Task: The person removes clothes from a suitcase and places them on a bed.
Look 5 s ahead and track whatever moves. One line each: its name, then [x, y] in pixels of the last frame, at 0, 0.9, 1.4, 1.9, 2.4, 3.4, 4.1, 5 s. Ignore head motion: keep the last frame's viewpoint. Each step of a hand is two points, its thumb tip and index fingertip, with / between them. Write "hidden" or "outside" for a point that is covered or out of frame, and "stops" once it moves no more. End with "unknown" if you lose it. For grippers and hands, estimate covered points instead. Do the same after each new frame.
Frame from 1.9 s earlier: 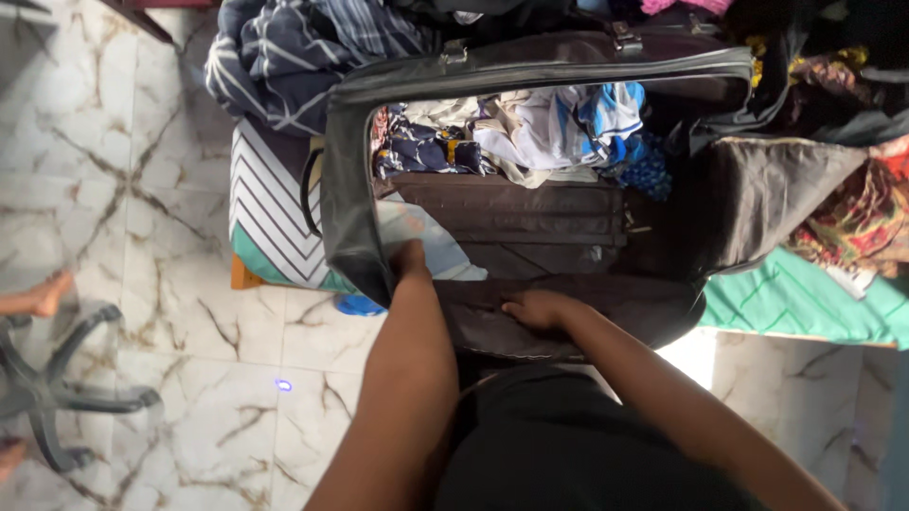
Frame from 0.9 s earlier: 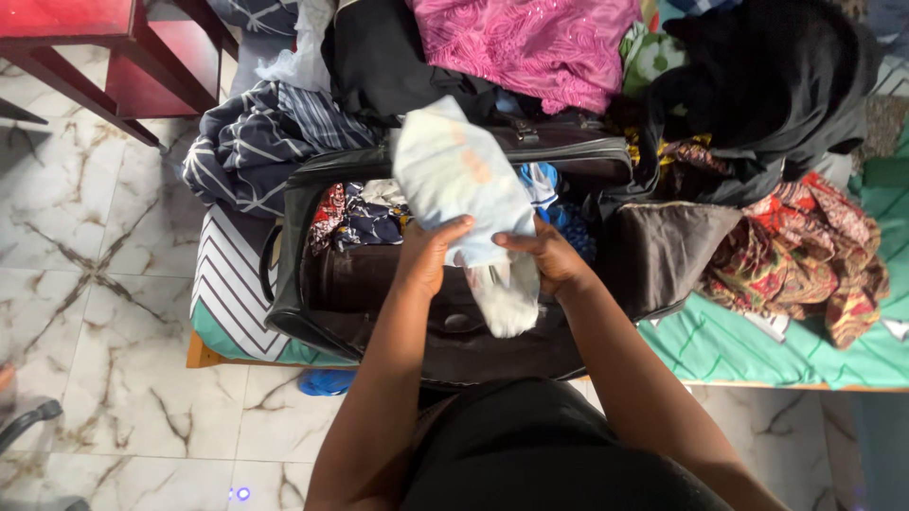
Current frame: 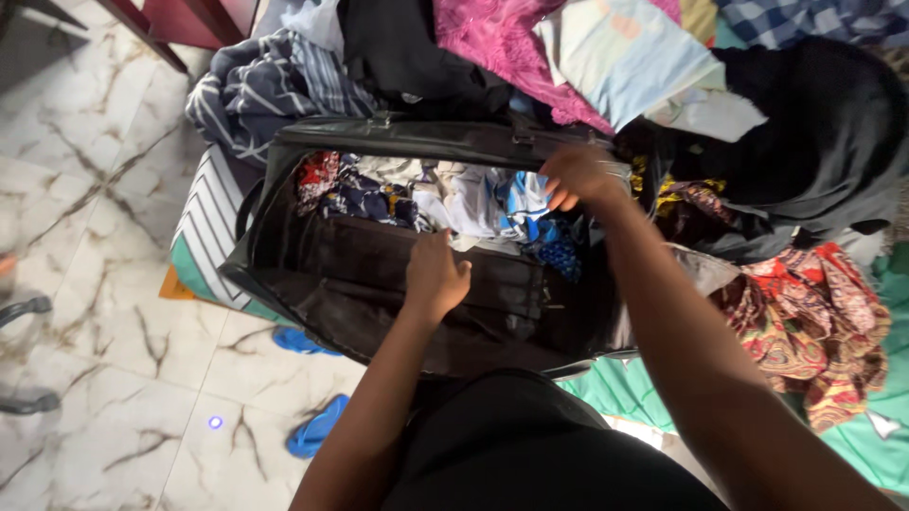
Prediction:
blue, grey and white garment: [523, 203] [462, 257] [425, 264] [424, 219] [760, 59] [644, 157] stops
white and beige garment: [462, 199] [462, 199] [462, 199] [462, 199] [462, 199] [462, 199] [436, 262] [444, 263]
left hand: [466, 261]/[447, 232] [425, 266]/[443, 265] [387, 239]/[403, 221] [390, 218]/[409, 203] [494, 220]/[506, 206] [440, 305]/[433, 300] [426, 266]/[415, 271] [400, 259]/[436, 238]
right hand: [559, 169]/[551, 172] [478, 249]/[467, 258] [439, 267]/[425, 255] [488, 226]/[495, 190] [759, 64]/outside [484, 257]/[482, 223] [435, 303]/[440, 303] [487, 266]/[472, 229]

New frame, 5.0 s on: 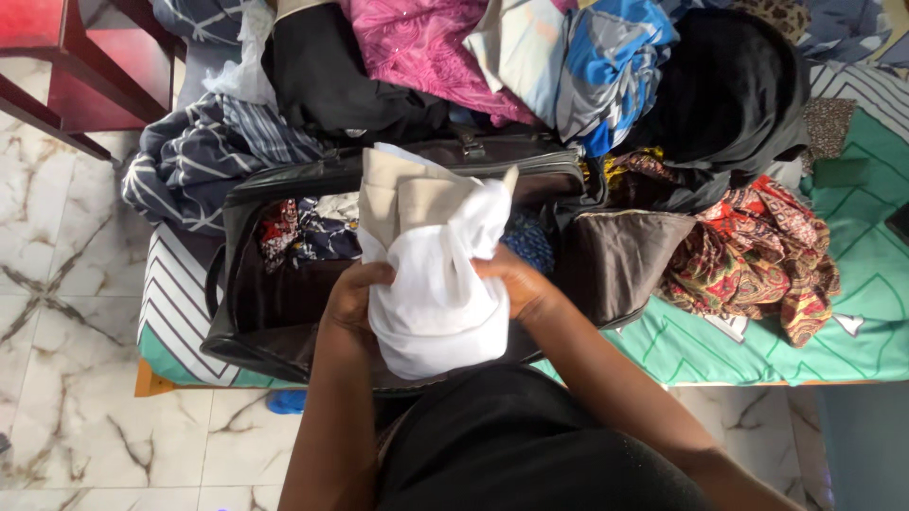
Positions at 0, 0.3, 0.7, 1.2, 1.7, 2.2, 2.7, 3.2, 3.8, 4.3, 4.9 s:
black suitcase: [405, 263] [405, 263] [405, 263] [405, 263] [445, 255] [438, 277] [433, 257] [417, 268] [413, 258] stops
white and beige garment: [433, 270] [533, 150] [632, 47] [604, 81] stops
navy, yellow and white garment: [327, 231] [327, 231] [327, 231] [327, 231] [327, 231] [327, 231] [327, 231] [347, 225] [378, 267] [395, 278] [494, 137]
left hand: [387, 279]/[416, 251] [424, 233]/[441, 219] [468, 230]/[474, 224] [440, 251]/[432, 245] [441, 340]/[437, 337] [395, 317]/[382, 291] [367, 281]/[364, 268] [400, 245]/[400, 242] [420, 319]/[424, 316] [361, 270]/[363, 267] [402, 157]/[389, 124]
right hand: [472, 263]/[448, 234] [565, 174]/[568, 115] [615, 58]/[653, 34] [591, 135]/[630, 129] [463, 344]/[470, 348] [424, 315]/[414, 284] [421, 320]/[422, 299] [418, 345]/[422, 316] [410, 318]/[428, 269] [449, 228]/[426, 234] [560, 129]/[524, 137]

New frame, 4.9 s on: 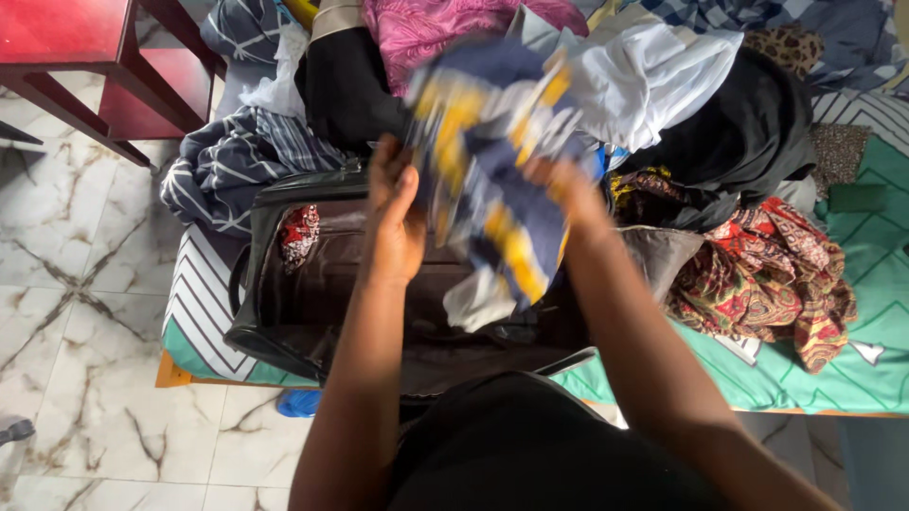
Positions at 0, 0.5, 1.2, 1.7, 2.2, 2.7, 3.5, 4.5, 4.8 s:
black suitcase: [426, 284] [426, 284] [426, 284] [426, 284] [426, 284] [426, 284] [451, 261] [430, 268] [430, 268]
navy, yellow and white garment: [490, 163] [567, 61] [520, 81] stops
blue patterned cloth: [523, 263] [523, 263] [523, 263] [501, 254] [498, 229] [710, 110] hidden [750, 149] [750, 149]
small red and white patterned cloth: [298, 234] [298, 234] [298, 234] [298, 234] [298, 234] [298, 234] [298, 234] [451, 259] [578, 209]
left hand: [406, 178]/[397, 146] [455, 241]/[457, 239] [450, 255]/[446, 255] [431, 316]/[413, 308] [454, 239]/[477, 248] [484, 269]/[489, 275] [359, 267]/[348, 269] [441, 269]/[448, 275] [476, 246]/[481, 228]
right hand: [557, 157]/[525, 162] [577, 57]/[577, 83] [496, 144]/[493, 115] [476, 293]/[478, 277] [548, 239]/[543, 222] [801, 54]/[811, 33] [412, 315]/[420, 315] [454, 294]/[476, 265] [589, 226]/[576, 210]

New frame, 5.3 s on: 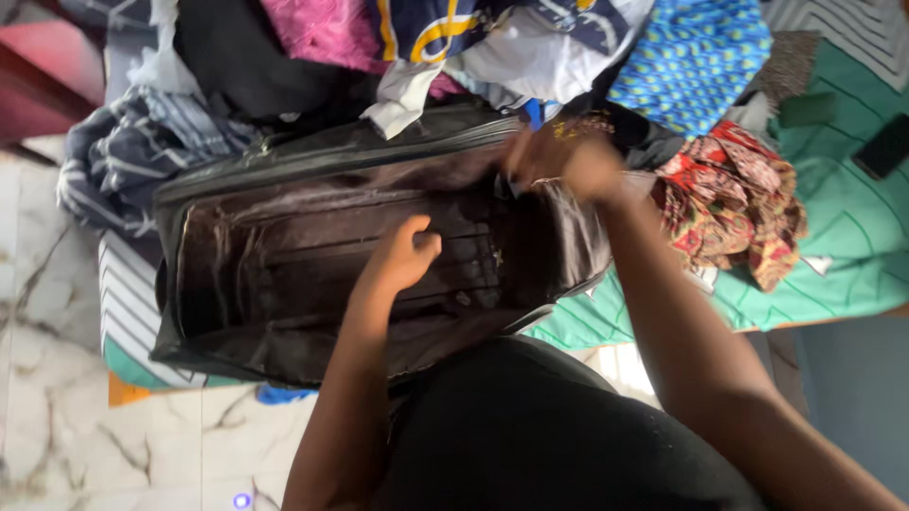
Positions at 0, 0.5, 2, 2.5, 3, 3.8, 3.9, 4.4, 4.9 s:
black suitcase: [369, 255] [371, 244] [422, 234] [422, 234] [422, 234] [422, 234] [422, 234] [435, 242] [431, 256]
white and beige garment: [540, 54] [540, 54] [540, 54] outside outside outside outside outside outside
navy, yellow and white garment: [433, 28] [433, 28] [433, 28] outside outside outside outside outside outside
small black cloth: [508, 185] [508, 185] [603, 111] outside outside outside outside hidden hidden
left hand: [441, 243]/[426, 222] [412, 345]/[384, 338] [453, 247]/[437, 236] [532, 38]/outside [536, 56]/outside [522, 65]/outside [515, 67]/outside [498, 146]/[473, 122] [466, 205]/[467, 166]
right hand: [553, 118]/[556, 100] [459, 342]/[456, 328] [606, 85]/[602, 100] [543, 3]/outside [561, 24]/outside [558, 31]/outside [563, 31]/outside [566, 186]/[580, 177] [571, 214]/[574, 212]

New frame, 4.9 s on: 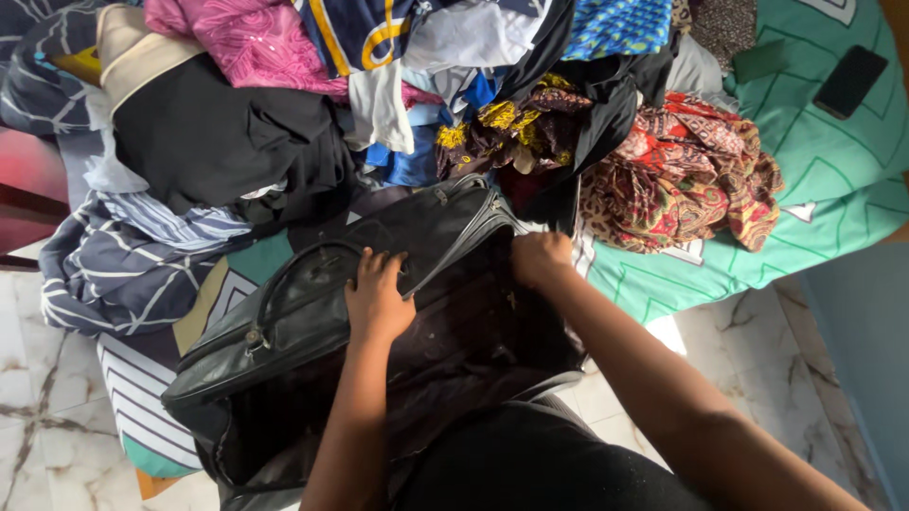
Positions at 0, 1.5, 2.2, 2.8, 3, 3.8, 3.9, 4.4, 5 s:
black suitcase: [391, 341] [372, 339] [368, 330] [379, 326] [368, 318] [364, 332] [357, 337] [368, 332] [366, 324]
left hand: [410, 296]/[402, 255] [407, 284]/[403, 250] [405, 288]/[400, 256] [399, 267]/[399, 252] [397, 266]/[395, 255] [374, 274]/[368, 247] [365, 282]/[365, 253] [369, 242]/[365, 221] [451, 225]/[451, 216]
right hand: [525, 265]/[528, 259] [449, 311]/[473, 296] [538, 249]/[547, 239] [442, 201]/[458, 184] [450, 198]/[457, 197] [501, 187]/[500, 183] [498, 192]/[501, 192] [497, 199]/[492, 198] [490, 201]/[491, 196]

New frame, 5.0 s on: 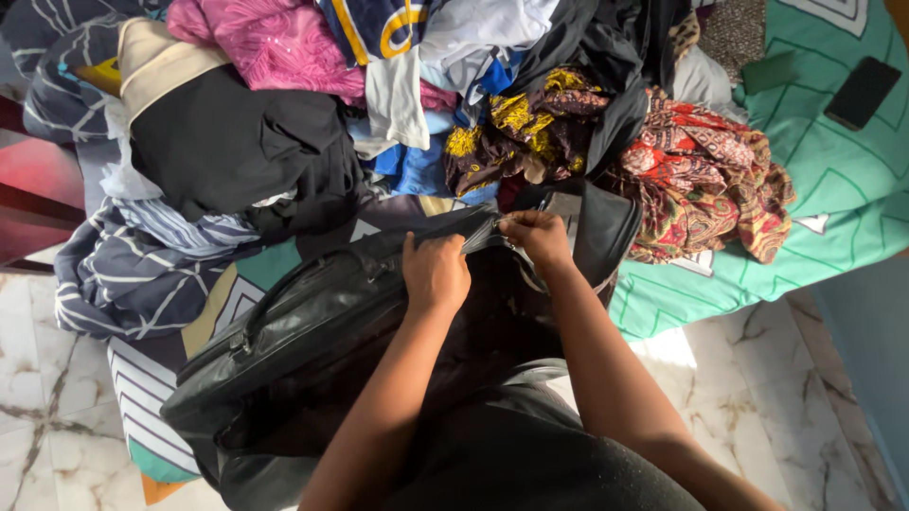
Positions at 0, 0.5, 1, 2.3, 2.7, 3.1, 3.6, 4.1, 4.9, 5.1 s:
black suitcase: [376, 348] [372, 347] [366, 353] [354, 335] [366, 341] [370, 355] [376, 334] [370, 347] stops
left hand: [461, 254]/[461, 245] [460, 259]/[459, 249] [452, 255]/[449, 246] [351, 432]/[312, 408] [377, 448]/[355, 441] [339, 412]/[333, 409] [336, 456]/[301, 440] [282, 439]/[278, 412] [326, 461]/[310, 456] [310, 455]/[302, 451]
right hand: [501, 225]/[502, 219] [515, 228]/[525, 233] [505, 220]/[506, 217] [442, 391]/[448, 367] [419, 394]/[419, 389] [440, 501]/[431, 468] [438, 373]/[450, 357] [407, 443]/[411, 432] [329, 450]/[328, 450] [330, 439]/[327, 444]

